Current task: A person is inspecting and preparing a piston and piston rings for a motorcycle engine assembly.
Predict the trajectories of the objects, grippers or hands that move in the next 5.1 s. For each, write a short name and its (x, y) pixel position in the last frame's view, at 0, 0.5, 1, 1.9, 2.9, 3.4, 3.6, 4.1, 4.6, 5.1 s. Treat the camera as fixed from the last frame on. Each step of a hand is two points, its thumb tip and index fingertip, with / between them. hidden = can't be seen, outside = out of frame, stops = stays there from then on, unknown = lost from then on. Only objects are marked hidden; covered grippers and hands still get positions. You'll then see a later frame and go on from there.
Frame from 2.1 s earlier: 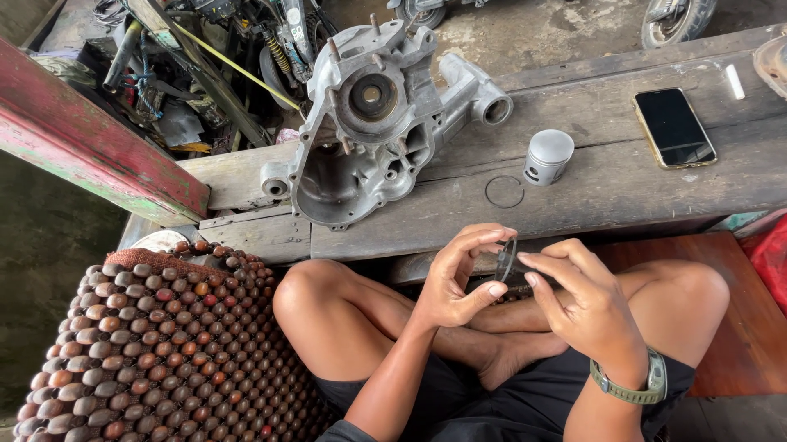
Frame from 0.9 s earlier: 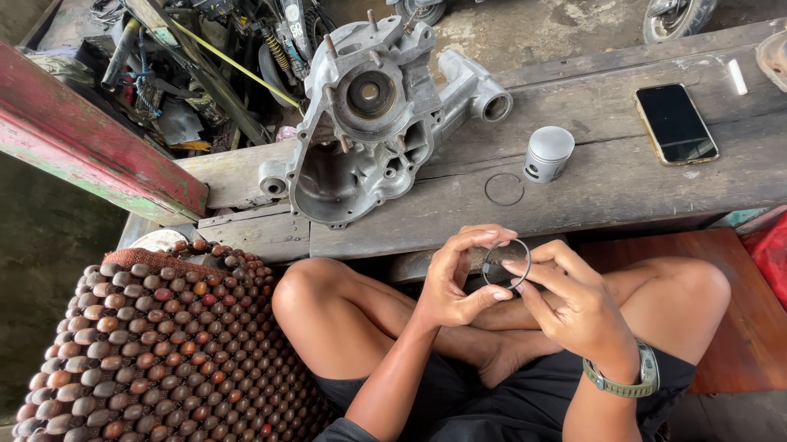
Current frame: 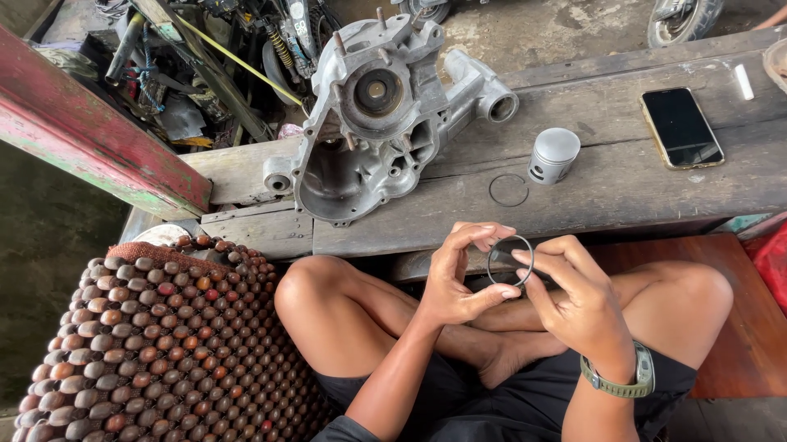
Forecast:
metal piston ring: (510, 262) (512, 260) (511, 261) (507, 261) (496, 262) (493, 262) stops
left hand: (518, 293)/(493, 231) (520, 293)/(492, 229) (520, 293)/(491, 226) (521, 287)/(492, 226) (517, 282)/(485, 222) (518, 282)/(487, 212) (518, 284)/(491, 215) (514, 281)/(493, 220) (506, 274)/(495, 226) (511, 275)/(496, 228)
right hand: (529, 270)/(519, 254) (526, 268)/(519, 250) (530, 263)/(521, 246) (531, 261)/(534, 245) (525, 258)/(526, 251) (526, 251)/(527, 250) (524, 251)/(525, 251) (524, 252)/(527, 253) (526, 257)/(530, 254) (526, 249)/(526, 253)

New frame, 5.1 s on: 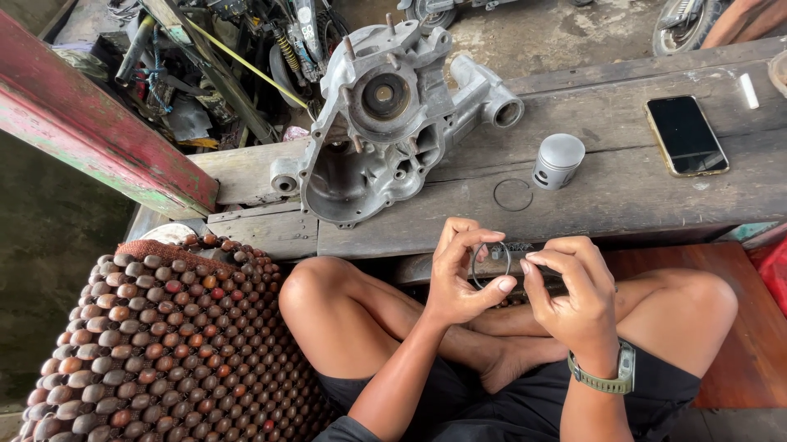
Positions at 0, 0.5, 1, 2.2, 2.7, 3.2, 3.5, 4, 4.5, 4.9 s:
metal piston ring: (491, 265) (482, 256) (491, 254) (504, 262) (518, 261) stops
small black bristle brush: (516, 257) (519, 256) (518, 253) (522, 245) (527, 246) stops
left hand: (515, 280)/(500, 233) (500, 265)/(488, 229) (502, 269)/(496, 232) (522, 287)/(512, 233) (505, 271)/(514, 229) (528, 286)/(514, 228) stops
right hand: (530, 254)/(530, 258) (532, 259)/(535, 261) (532, 258)/(531, 258) (540, 250)/(530, 237) (546, 248)/(533, 235) (544, 250)/(533, 233) (542, 252)/(542, 252) (546, 247)/(548, 251) (547, 247)/(552, 249) (544, 247)/(545, 251)

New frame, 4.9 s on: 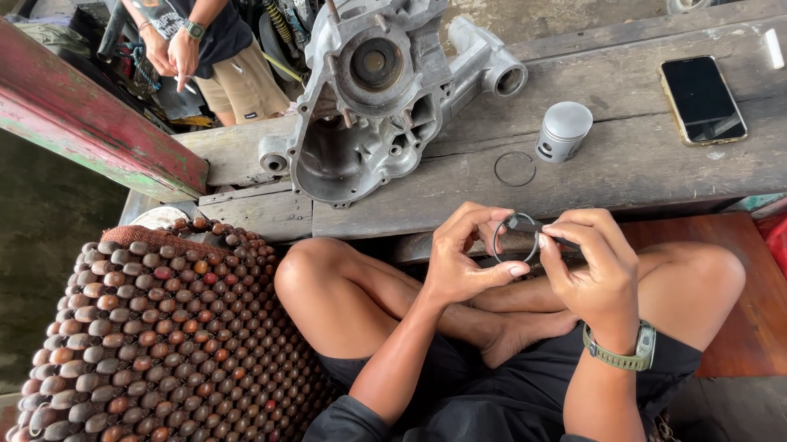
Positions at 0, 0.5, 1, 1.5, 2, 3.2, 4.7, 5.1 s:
left hand: (527, 267)/(509, 212) (525, 266)/(509, 211) (525, 265)/(507, 210) (525, 268)/(508, 211) (524, 267)/(506, 211) (525, 266)/(507, 210) (523, 263)/(496, 198) (523, 262)/(496, 199)

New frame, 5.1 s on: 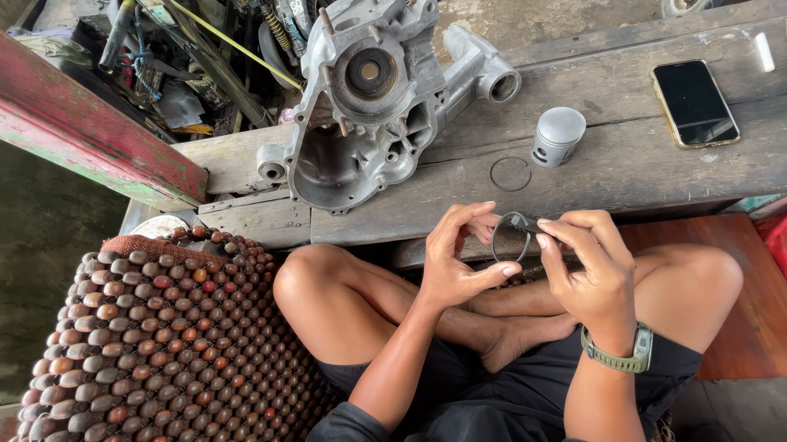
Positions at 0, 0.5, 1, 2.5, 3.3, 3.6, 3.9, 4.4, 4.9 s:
small black bristle brush: (528, 225) (518, 229) (516, 230) (508, 237) (502, 248) (501, 248) (503, 247) (509, 238) (505, 248)
right hand: (546, 229)/(541, 222) (535, 232)/(529, 228) (534, 234)/(527, 231) (530, 243)/(520, 244) (526, 256)/(514, 256) (526, 255)/(513, 252) (526, 255)/(513, 251) (529, 248)/(521, 246) (520, 260)/(519, 253)

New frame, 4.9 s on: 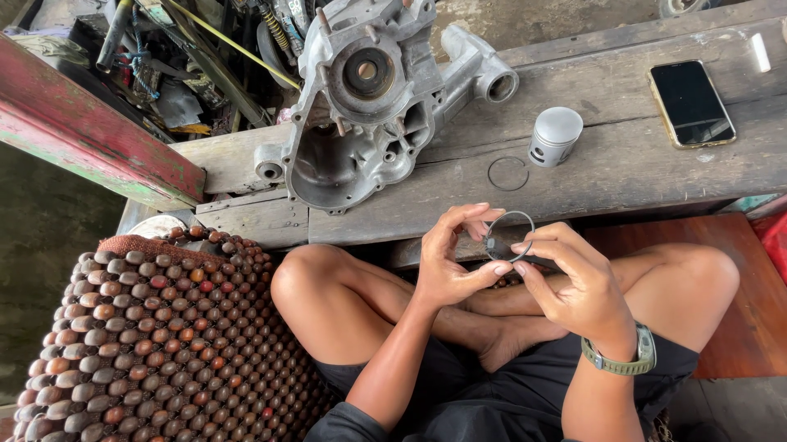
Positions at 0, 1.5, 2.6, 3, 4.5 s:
metal piston ring: (510, 237) (510, 231) (497, 232) (499, 242) (491, 253)
small black bristle brush: (503, 248) (513, 250) (516, 237) (512, 245) (503, 266)
left hand: (510, 264)/(485, 204) (504, 257)/(481, 196) (493, 256)/(475, 190) (504, 273)/(499, 208) (498, 284)/(498, 223)
right hand: (518, 260)/(516, 253) (537, 248)/(526, 246) (530, 248)/(532, 235) (531, 252)/(527, 241) (523, 263)/(516, 256)

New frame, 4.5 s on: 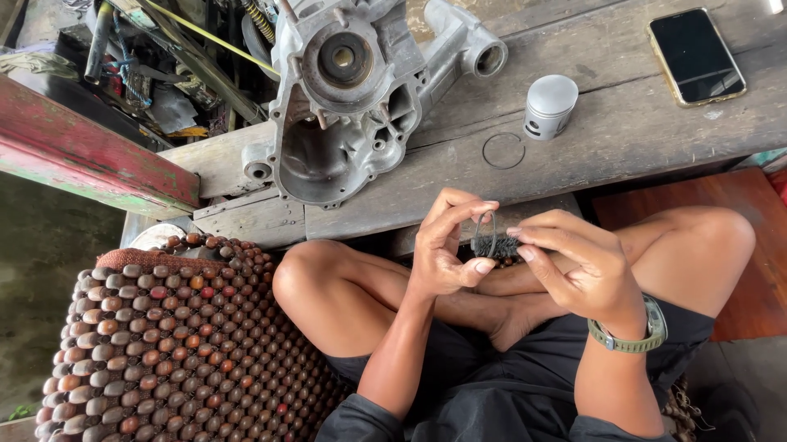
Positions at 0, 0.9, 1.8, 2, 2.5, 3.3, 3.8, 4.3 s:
metal piston ring: (486, 235) (488, 238) (488, 237) (499, 237) (504, 236) (498, 243) stops
small black bristle brush: (498, 247) (501, 247) (511, 238) (511, 233) (497, 250) (500, 254) (501, 252) (502, 234)
left hand: (494, 266)/(490, 203) (496, 268)/(492, 205) (496, 272)/(492, 201) (506, 270)/(501, 198) (513, 270)/(505, 201) (510, 267)/(499, 218) (510, 270)/(499, 220) (508, 273)/(502, 220)
right hand: (519, 242)/(511, 236) (521, 244)/(514, 233) (529, 239)/(523, 229) (532, 236)/(525, 226) (521, 248)/(508, 240) (529, 251)/(516, 239) (529, 249)/(517, 240) (531, 239)/(524, 221)

